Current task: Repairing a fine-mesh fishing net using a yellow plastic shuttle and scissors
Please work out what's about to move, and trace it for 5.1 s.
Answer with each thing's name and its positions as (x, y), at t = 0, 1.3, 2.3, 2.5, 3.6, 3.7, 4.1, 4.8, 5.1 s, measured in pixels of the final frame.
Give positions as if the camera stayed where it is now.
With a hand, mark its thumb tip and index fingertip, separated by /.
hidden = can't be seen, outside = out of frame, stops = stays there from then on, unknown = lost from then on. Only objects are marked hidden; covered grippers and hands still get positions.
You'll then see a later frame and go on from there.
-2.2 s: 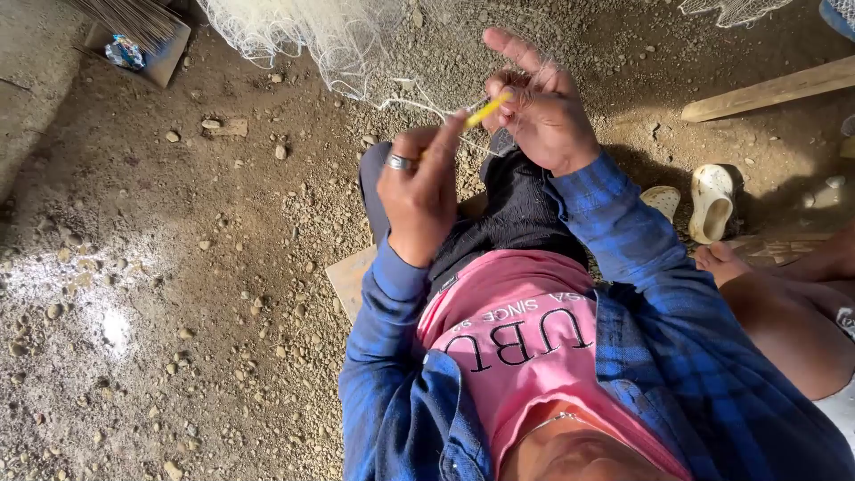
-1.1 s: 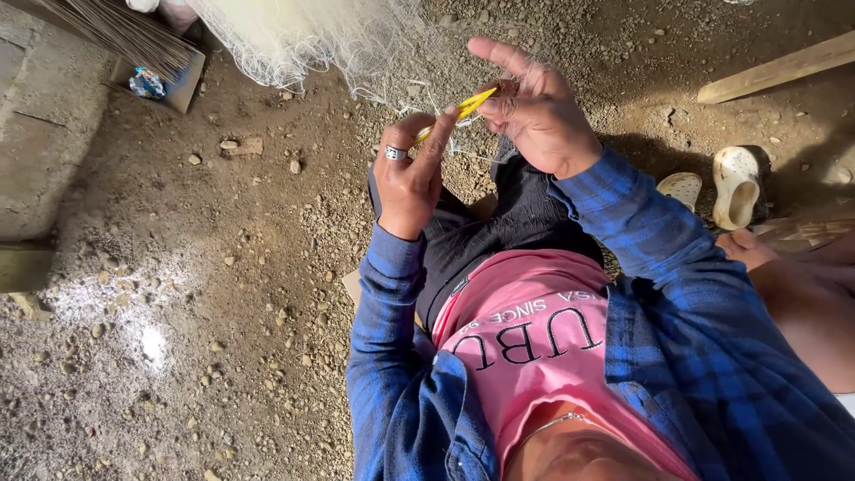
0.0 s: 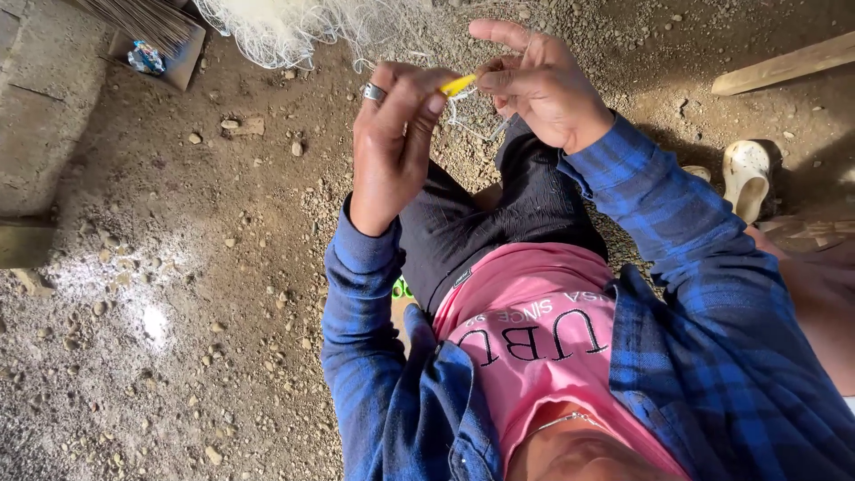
yellow plastic netting shuttle: (452, 88) (444, 209) (559, 238) (365, 141) (479, 108) (481, 103) (383, 126) (439, 152) (475, 192)
white fine-mesh fishing net: (401, 40) (429, 74) (436, 76) (440, 72) (425, 65) (421, 67) (416, 64) (420, 77) (426, 80)
left hand: (433, 94)/(450, 77) (442, 221)/(445, 195) (543, 254)/(566, 216) (364, 147)/(355, 118) (474, 126)/(467, 104) (471, 124)/(468, 99) (374, 132)/(378, 122) (464, 142)/(483, 125) (504, 195)/(523, 183)
right hand: (483, 85)/(476, 27) (482, 103)/(474, 36) (523, 92)/(544, 20) (525, 87)/(530, 24) (504, 93)/(511, 20) (492, 98)/(509, 22) (471, 99)/(489, 16) (486, 102)/(465, 44) (480, 108)/(471, 40)

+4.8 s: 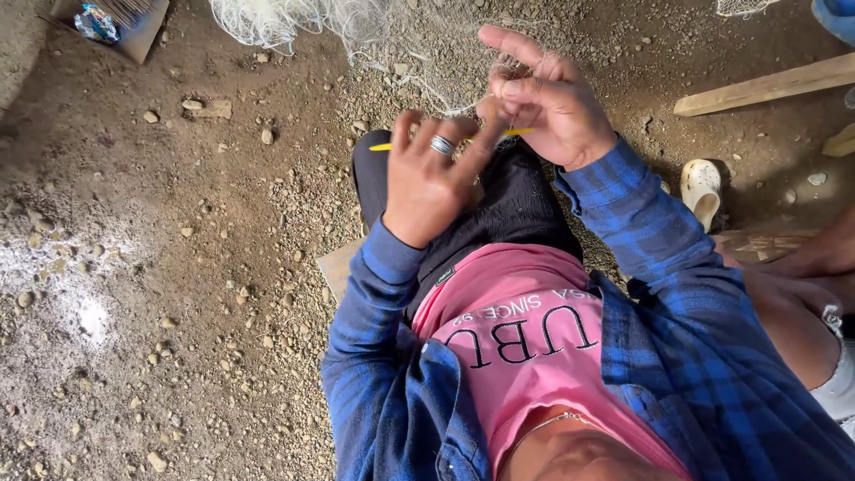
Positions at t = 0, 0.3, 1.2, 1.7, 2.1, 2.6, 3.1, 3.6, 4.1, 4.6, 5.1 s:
yellow plastic netting shuttle: (452, 139) (489, 183) (529, 242) (535, 237) (522, 159) (436, 91) (436, 91) (492, 104) (435, 117) (498, 172) (453, 218)
white fine-mesh fishing net: (434, 60) (440, 65) (449, 71) (451, 72) (453, 63) (458, 49) (450, 46) (439, 41) (452, 54) (448, 58) (454, 69)
left hand: (477, 131)/(501, 114) (517, 188)/(539, 176) (507, 257)/(525, 220) (514, 251)/(532, 214) (492, 187)/(516, 133) (455, 85)/(485, 73) (443, 93)/(469, 86) (503, 104)/(513, 94) (451, 105)/(471, 98) (536, 200)/(543, 204) (454, 230)/(461, 205)
right hand: (503, 91)/(480, 32) (496, 97)/(487, 27) (505, 112)/(499, 41) (509, 138)/(527, 53) (538, 92)/(553, 24) (527, 90)/(525, 31) (514, 93)/(509, 33) (495, 105)/(495, 44) (527, 87)/(495, 35) (499, 119)/(490, 49) (508, 108)/(505, 43)

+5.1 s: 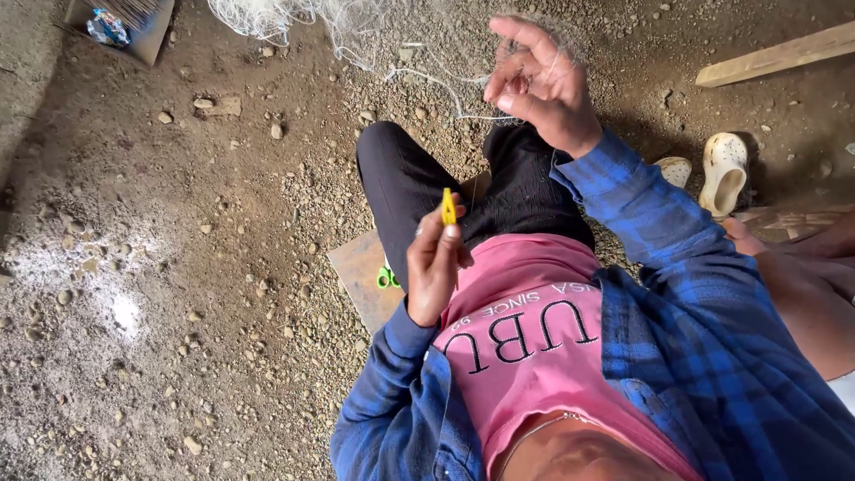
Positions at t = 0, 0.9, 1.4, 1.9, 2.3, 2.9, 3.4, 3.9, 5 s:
yellow plastic netting shuttle: (449, 214) (443, 197) (445, 203) (505, 201) (554, 198) (503, 119) (503, 141) (547, 217) (520, 132)
white fine-mesh fishing net: (441, 60) (417, 73) (406, 74) (425, 65) (428, 70) (424, 68) (424, 76) (413, 97) (410, 92)
left hand: (450, 226)/(457, 199) (449, 205)/(459, 188) (445, 214)/(456, 198) (500, 213)/(503, 191) (536, 219)/(545, 182) (486, 151)/(490, 131) (489, 176)/(487, 151) (535, 239)/(541, 217) (500, 177)/(510, 161)
right hand: (499, 97)/(492, 29) (487, 94)/(478, 71) (486, 73)/(490, 67) (497, 76)/(502, 66) (484, 119)/(496, 90) (529, 76)/(504, 71) (526, 92)/(505, 73) (474, 139)/(447, 133) (509, 122)/(477, 136)

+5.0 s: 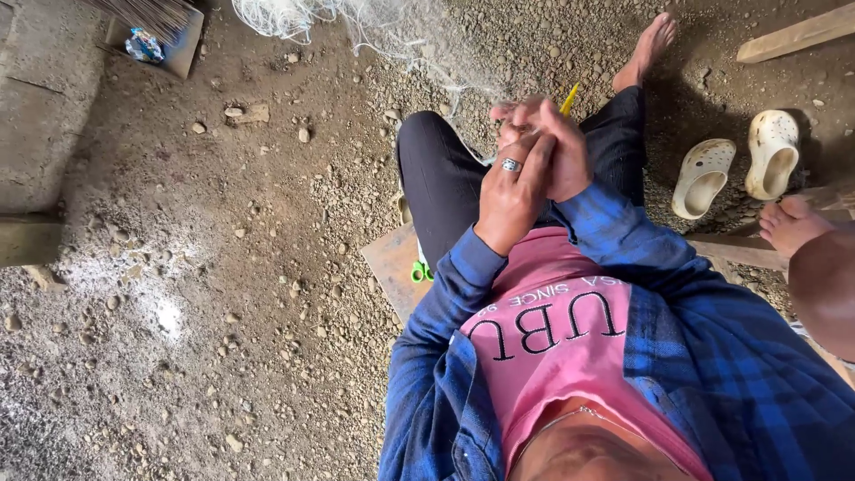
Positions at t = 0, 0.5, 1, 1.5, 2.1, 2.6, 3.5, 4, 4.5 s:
yellow plastic netting shuttle: (565, 106) (572, 104) (580, 103) (584, 101) (573, 110) (592, 107) (578, 131) (578, 136) (579, 139)
green-handled scissors: (421, 267) (421, 267) (412, 265) (408, 269) (395, 277) (412, 253) (492, 138) (495, 132) (502, 124)
white fine-mesh fishing net: (448, 73) (471, 67) (483, 67) (481, 63) (467, 82) (478, 78) (469, 88) (467, 83) (467, 77)
left hand: (546, 153)/(556, 135) (430, 280)/(426, 273) (416, 289)/(418, 265) (420, 289)/(415, 262) (406, 297)/(409, 268) (405, 289)/(401, 268) (507, 151)/(489, 117) (504, 146)/(487, 110) (509, 133)/(488, 105)
right hand: (552, 97)/(518, 114) (596, 49)/(562, 51) (610, 43)/(576, 43) (619, 44)/(584, 40) (602, 52)/(568, 53) (629, 50)/(593, 46) (608, 80)/(574, 80) (606, 85)/(573, 85) (609, 88)/(572, 87)

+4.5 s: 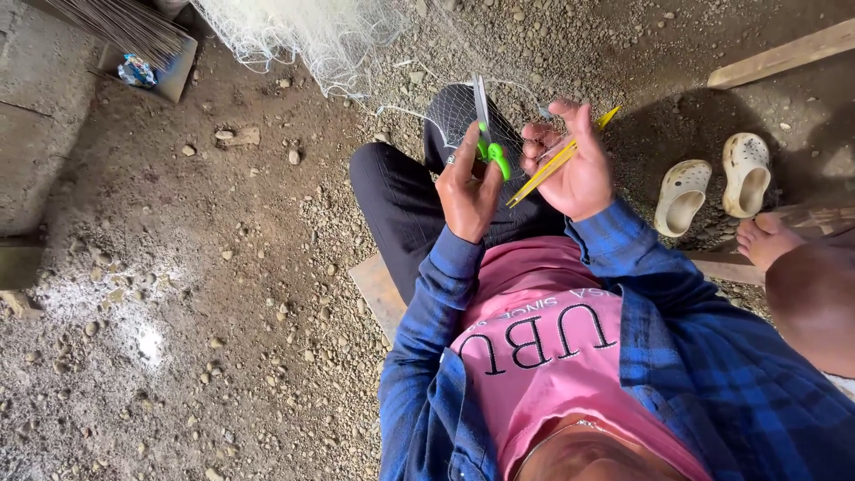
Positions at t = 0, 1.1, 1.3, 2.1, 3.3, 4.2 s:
yellow plastic netting shuttle: (562, 158) (584, 110) (593, 130) (507, 148) (582, 156) (544, 191)
green-handled scissors: (486, 139) (659, 179) (443, 183) (330, 260) (284, 288) (264, 309)
white fine-mesh fishing net: (454, 99) (488, 86) (489, 91) (384, 176) (430, 164) (382, 221)
left hand: (495, 152)/(474, 125) (667, 221)/(683, 166) (464, 185)/(451, 171) (337, 248)/(328, 248) (291, 276)/(273, 280) (285, 311)/(263, 293)
right hand: (589, 110)/(554, 109) (625, 53)/(595, 37) (642, 74)/(622, 53) (530, 102)/(515, 94) (600, 107)/(576, 107) (560, 107)/(539, 106)

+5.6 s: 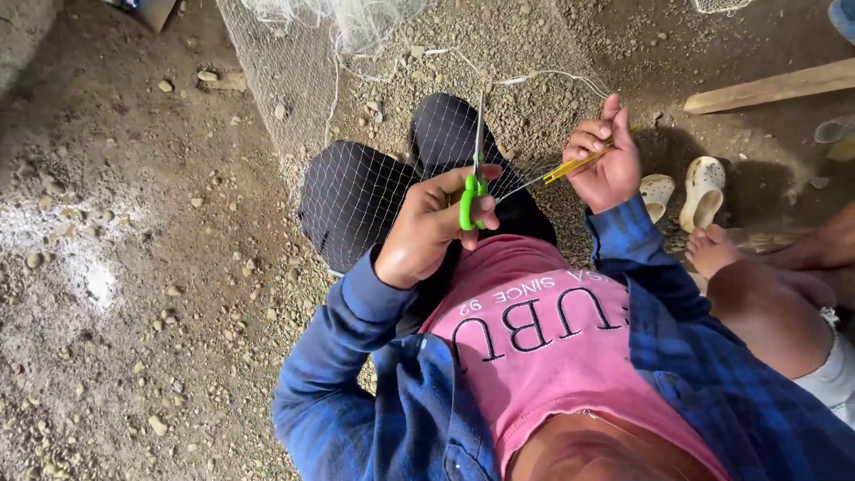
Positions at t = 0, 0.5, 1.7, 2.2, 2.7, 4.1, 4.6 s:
yellow plastic netting shuttle: (583, 159) (593, 157) (593, 157) (596, 150) (599, 150) (433, 266) (430, 276)
green-handled scissors: (476, 176) (468, 146) (468, 165) (336, 275) hidden hidden hidden
white fine-mesh fishing net: (407, 160) (402, 142) (406, 142) (416, 168) (419, 170) (423, 178) (402, 180)
left hand: (492, 202)/(499, 173) (483, 177)/(495, 147) (480, 188)/(493, 165) (352, 288)/(354, 280) (323, 261)/(326, 259) (425, 258)/(425, 234) (411, 257)/(421, 253)
right hand: (626, 111)/(614, 97) (634, 106)/(619, 97) (634, 109)/(620, 100) (637, 107)/(624, 93) (643, 106)/(626, 92) (575, 89)/(507, 114) (566, 54)/(556, 56)

